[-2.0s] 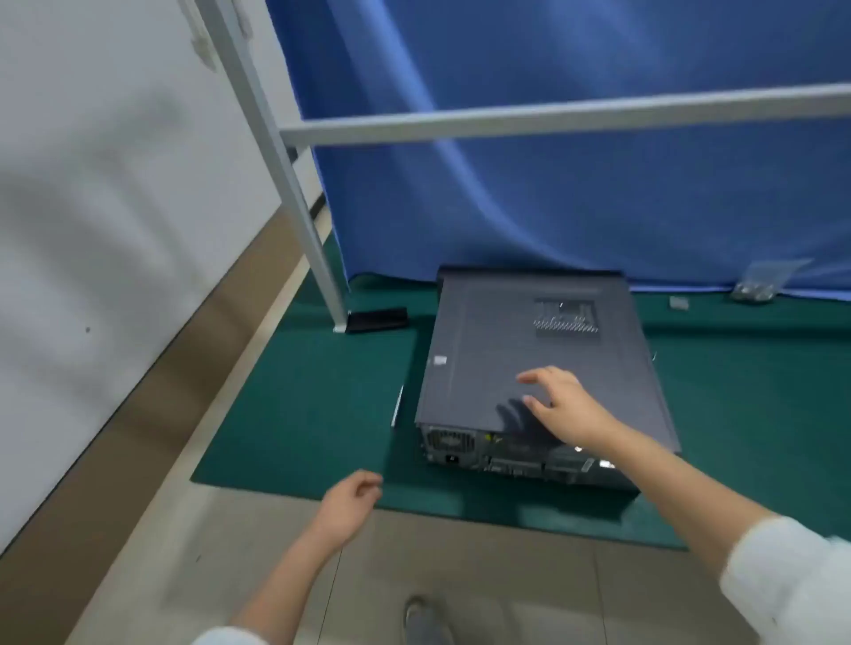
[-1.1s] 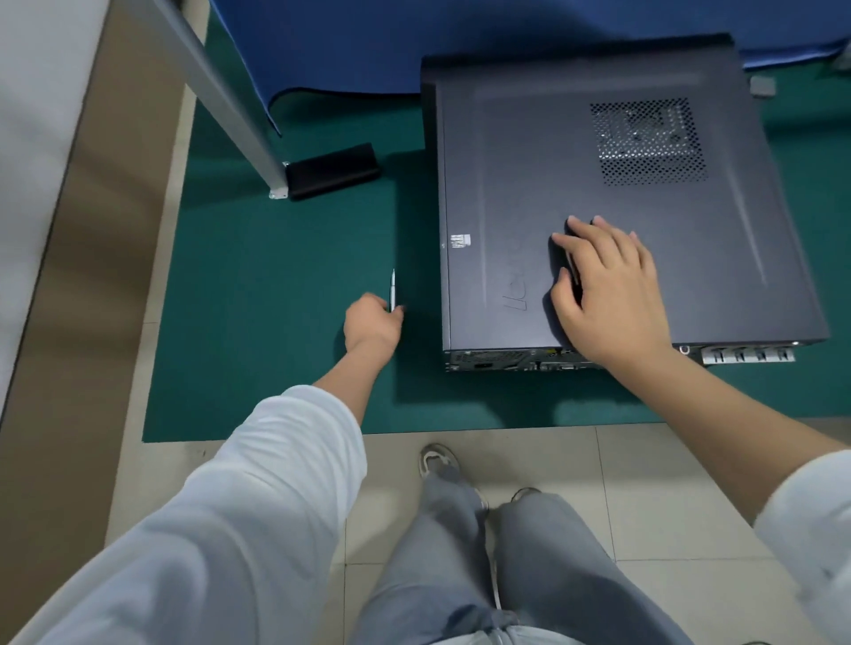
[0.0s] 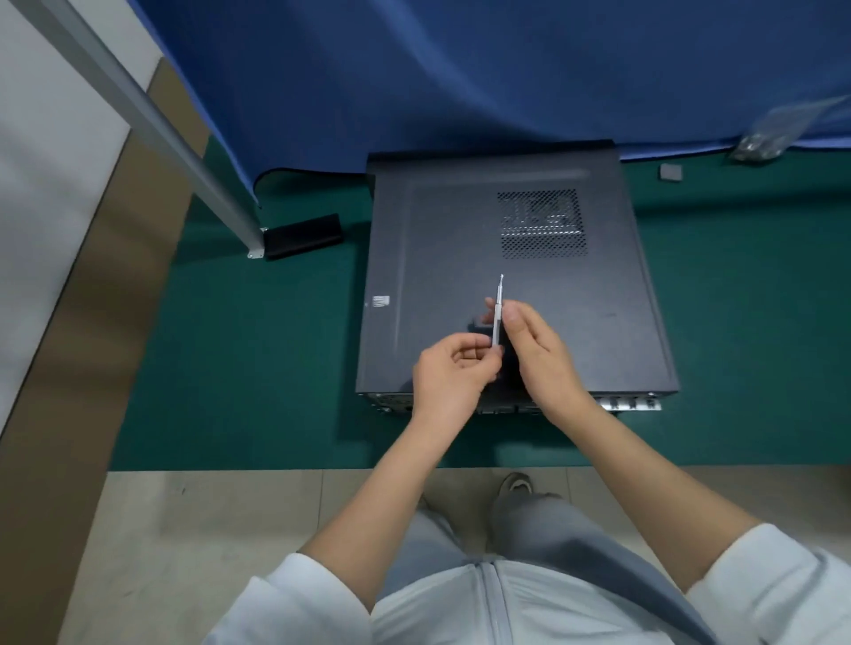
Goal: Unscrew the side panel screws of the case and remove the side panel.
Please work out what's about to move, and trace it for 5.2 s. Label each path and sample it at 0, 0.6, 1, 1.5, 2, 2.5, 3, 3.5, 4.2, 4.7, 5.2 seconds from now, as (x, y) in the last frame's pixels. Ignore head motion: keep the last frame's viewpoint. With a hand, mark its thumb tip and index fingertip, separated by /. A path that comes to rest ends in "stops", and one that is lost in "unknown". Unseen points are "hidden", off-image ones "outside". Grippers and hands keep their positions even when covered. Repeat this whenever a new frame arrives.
slim silver screwdriver: (497, 314) (594, 369) (595, 425) (641, 426) (659, 429) (658, 422) (667, 452) (659, 449) (649, 446) (653, 447) (662, 448)
left hand: (497, 350)/(495, 345) (543, 359)/(565, 386) (589, 384)/(609, 424) (640, 407)/(652, 408) (657, 409)/(667, 400) (660, 409)/(666, 412) (654, 408)/(664, 407) (654, 403)/(669, 408) (665, 401)/(657, 413) (667, 405)/(650, 413) (662, 403)/(662, 414)
right hand: (502, 311)/(481, 306) (581, 365)/(583, 361) (579, 417)/(580, 416) (621, 423)/(610, 416) (639, 420)/(626, 403) (639, 420)/(640, 430) (641, 424)/(626, 426) (641, 438)/(626, 432) (632, 445)/(635, 440) (633, 448)/(636, 446) (638, 440)/(637, 445)

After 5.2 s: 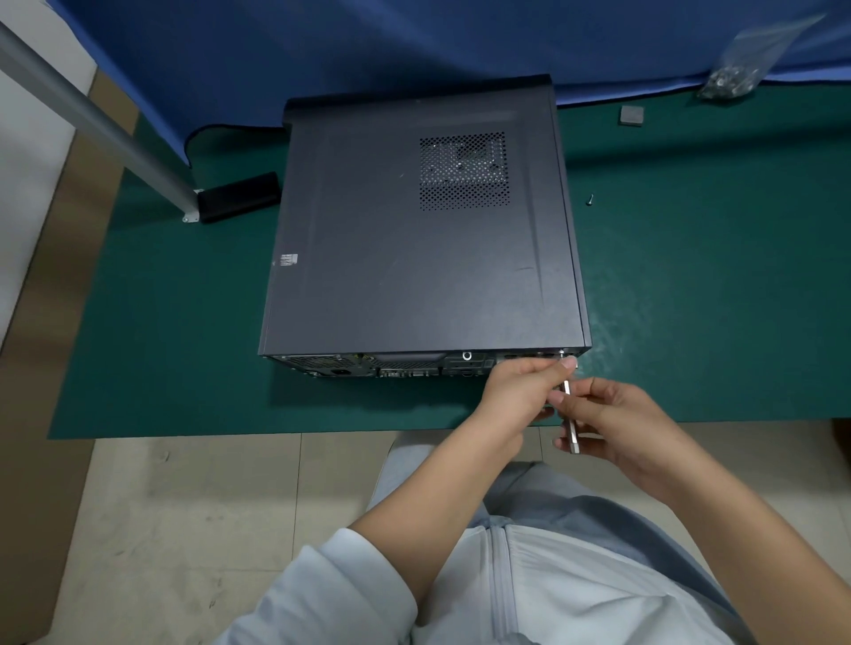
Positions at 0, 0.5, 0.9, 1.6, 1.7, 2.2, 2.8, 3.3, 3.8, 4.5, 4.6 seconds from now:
slim silver screwdriver: (569, 406) (574, 408) (565, 406) (567, 409) (566, 409) (568, 410) (433, 216) (315, 157) (305, 133) (312, 146) (311, 140)
small silver screw: (561, 352) (561, 353) (562, 353) (561, 354) (560, 355) (493, 311) (398, 249) (285, 190) (277, 187) (296, 197) (296, 197)
left hand: (575, 359)/(576, 371) (575, 363)/(572, 368) (581, 367)/(573, 372) (564, 362)/(581, 364) (564, 359)/(583, 362) (567, 353)/(577, 360) (393, 248)/(409, 243) (278, 188)/(302, 192) (275, 181)/(272, 181) (288, 192)/(287, 193) (279, 177)/(279, 178)
right hand: (544, 398)/(545, 402) (550, 396)/(548, 400) (546, 402)/(550, 405) (555, 401)/(539, 407) (553, 404)/(542, 407) (545, 415)/(568, 407) (408, 257)/(386, 245) (297, 196)/(287, 189) (291, 158)/(291, 161) (300, 159)/(301, 166) (302, 152)/(296, 158)

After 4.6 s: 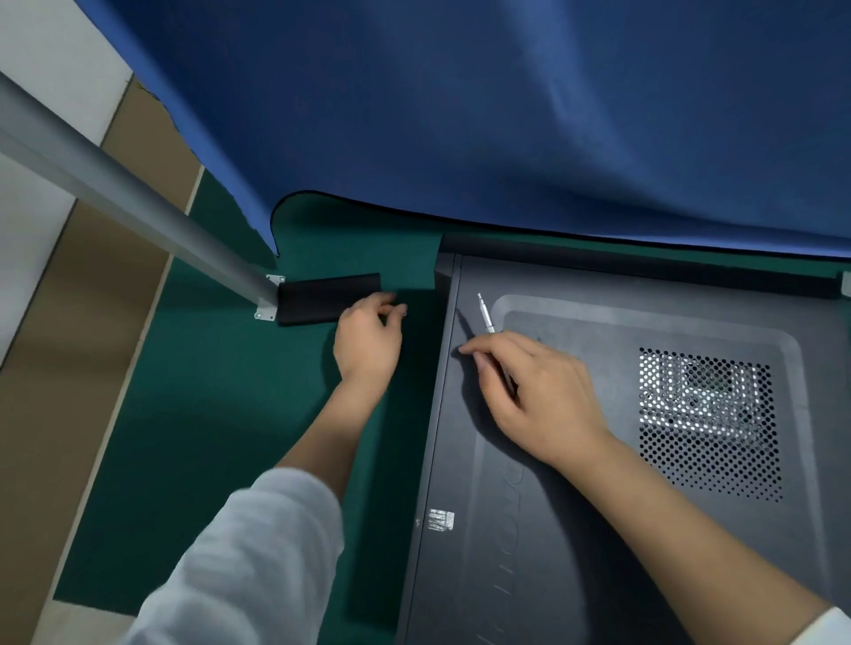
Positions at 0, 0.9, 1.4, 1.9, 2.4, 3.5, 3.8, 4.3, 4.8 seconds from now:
slim silver screwdriver: (491, 330) (374, 350) (424, 358) (419, 389) hidden hidden hidden hidden hidden
gray vented case side panel: (642, 472) (642, 472) (642, 472) (642, 472) (642, 472) (674, 553) (697, 605) (702, 605) (690, 577)
left hand: (396, 303)/(392, 296) (367, 330)/(375, 334) (424, 361)/(408, 364) (394, 366)/(413, 377) (467, 576)/(423, 506) outside/(614, 612) outside outside outside
right hand: (481, 355)/(463, 349) (495, 347)/(502, 346) (497, 362)/(502, 360) (511, 400)/(518, 398) (611, 642)/(607, 575) outside/(631, 643) outside outside outside

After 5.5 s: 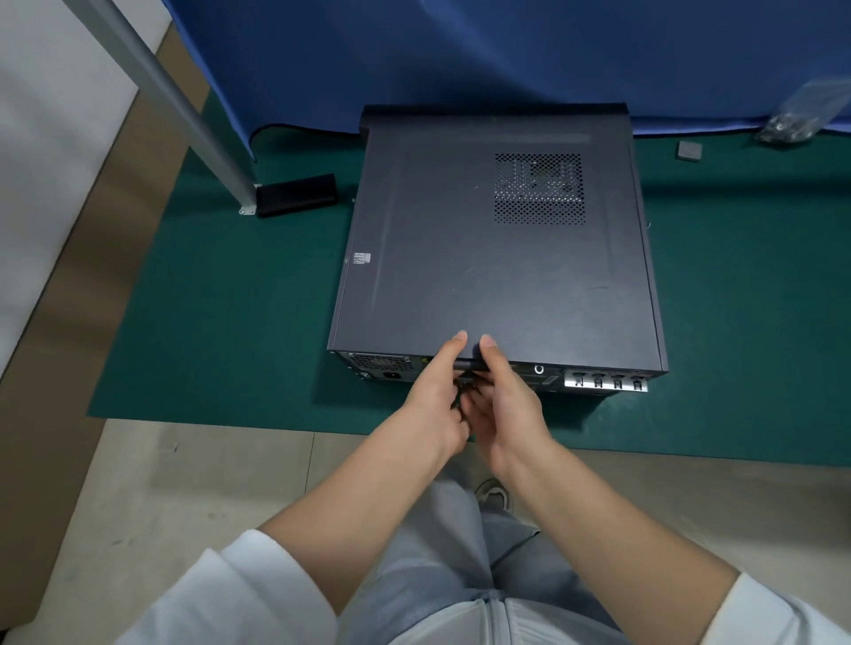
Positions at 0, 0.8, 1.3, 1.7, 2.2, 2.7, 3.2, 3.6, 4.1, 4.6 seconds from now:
gray vented case side panel: (497, 233) (497, 232) (497, 239) (496, 238) (501, 226) (525, 210) (458, 94) (392, 219) (368, 237) (292, 274)
left hand: (473, 330)/(483, 361) (475, 325)/(477, 348) (457, 339)/(437, 365) (464, 382)/(500, 314) (451, 333)/(521, 270) (507, 266)/(501, 224) outside (274, 177)/(337, 151) (170, 246)/(189, 240) (175, 286)/(178, 304)
right hand: (477, 340)/(465, 359) (463, 332)/(462, 343) (474, 345)/(466, 359) (491, 355)/(490, 361) (535, 313)/(531, 318) (510, 304)/(507, 279) (473, 288)/(400, 265) (400, 362)/(385, 191) (529, 219)/(530, 215) (364, 227)/(360, 218)

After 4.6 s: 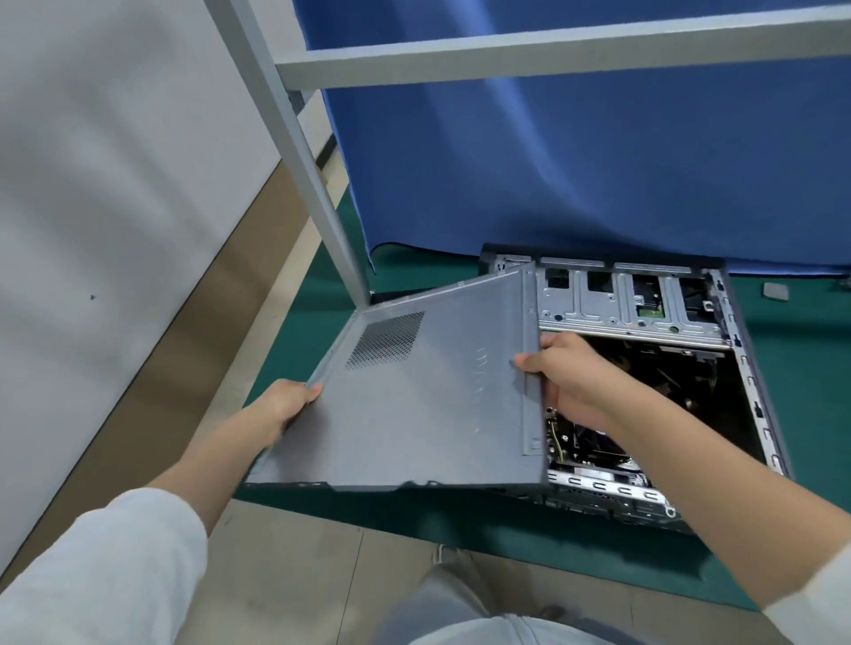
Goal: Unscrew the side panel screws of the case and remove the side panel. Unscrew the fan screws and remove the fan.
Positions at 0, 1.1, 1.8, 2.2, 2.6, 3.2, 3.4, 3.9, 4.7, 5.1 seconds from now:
slim silver screwdriver: hidden (457, 332) (457, 332) (457, 332) (457, 332) (465, 327) (466, 330) (461, 315) (640, 307) (741, 302)
gray vented case side panel: (428, 388) (366, 408) (360, 402) (356, 396) stops
left hand: (323, 388)/(317, 401) (445, 386)/(414, 372) (413, 395)/(419, 374) (402, 402)/(416, 371) (423, 397)/(424, 386) (460, 354)/(451, 359) (452, 360)/(447, 365) (449, 350)/(450, 361) (562, 382)/(553, 383) (583, 339)/(588, 336)
right hand: (511, 362)/(505, 352) (386, 408)/(421, 399) (423, 406)/(424, 416) (428, 396)/(425, 410) (453, 343)/(440, 328) (510, 351)/(514, 381) (510, 353)/(516, 382) (508, 351)/(506, 365) (697, 348)/(690, 354) (705, 312)/(697, 316)

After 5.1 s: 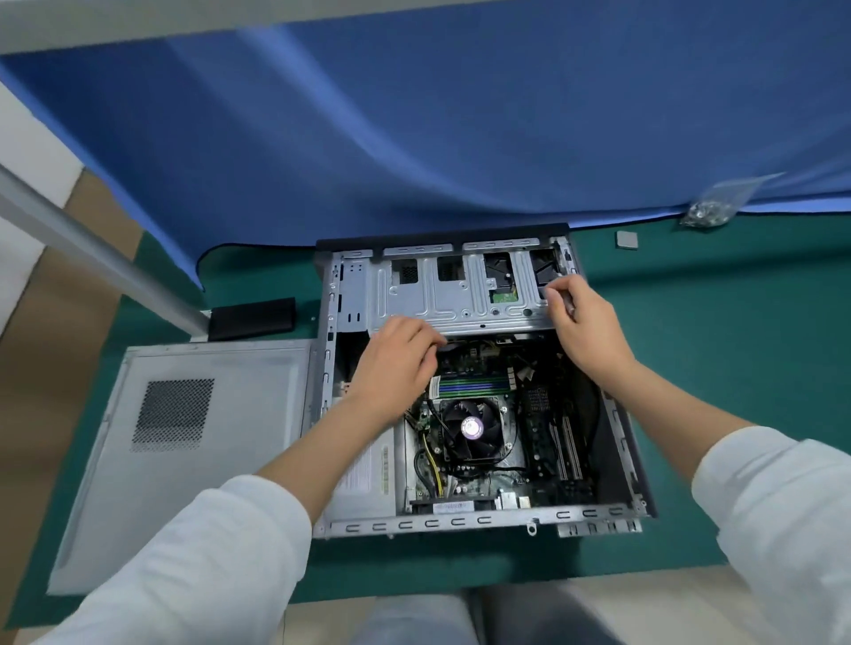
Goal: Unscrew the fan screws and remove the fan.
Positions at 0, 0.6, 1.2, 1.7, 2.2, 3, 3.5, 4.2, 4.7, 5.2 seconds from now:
slim silver screwdriver: (565, 298) (594, 242) (590, 239) (579, 232) (586, 226) (581, 217) (583, 211) (598, 227) (605, 234) (608, 233)
left hand: (433, 345)/(440, 338) (460, 296)/(461, 271) (463, 301)/(459, 275) (463, 302)/(459, 275) (465, 300)/(459, 279) (464, 301)/(458, 284) (466, 302)/(460, 284) (461, 297)/(465, 276) (495, 290)/(499, 273) (490, 295)/(497, 288)
right hand: (550, 293)/(545, 297) (581, 247)/(575, 260) (582, 253)/(574, 267) (564, 253)/(567, 269) (571, 244)/(567, 263) (569, 231)/(576, 237) (567, 231)/(576, 243) (575, 248)/(570, 256) (569, 251)/(580, 251) (578, 246)/(576, 242)

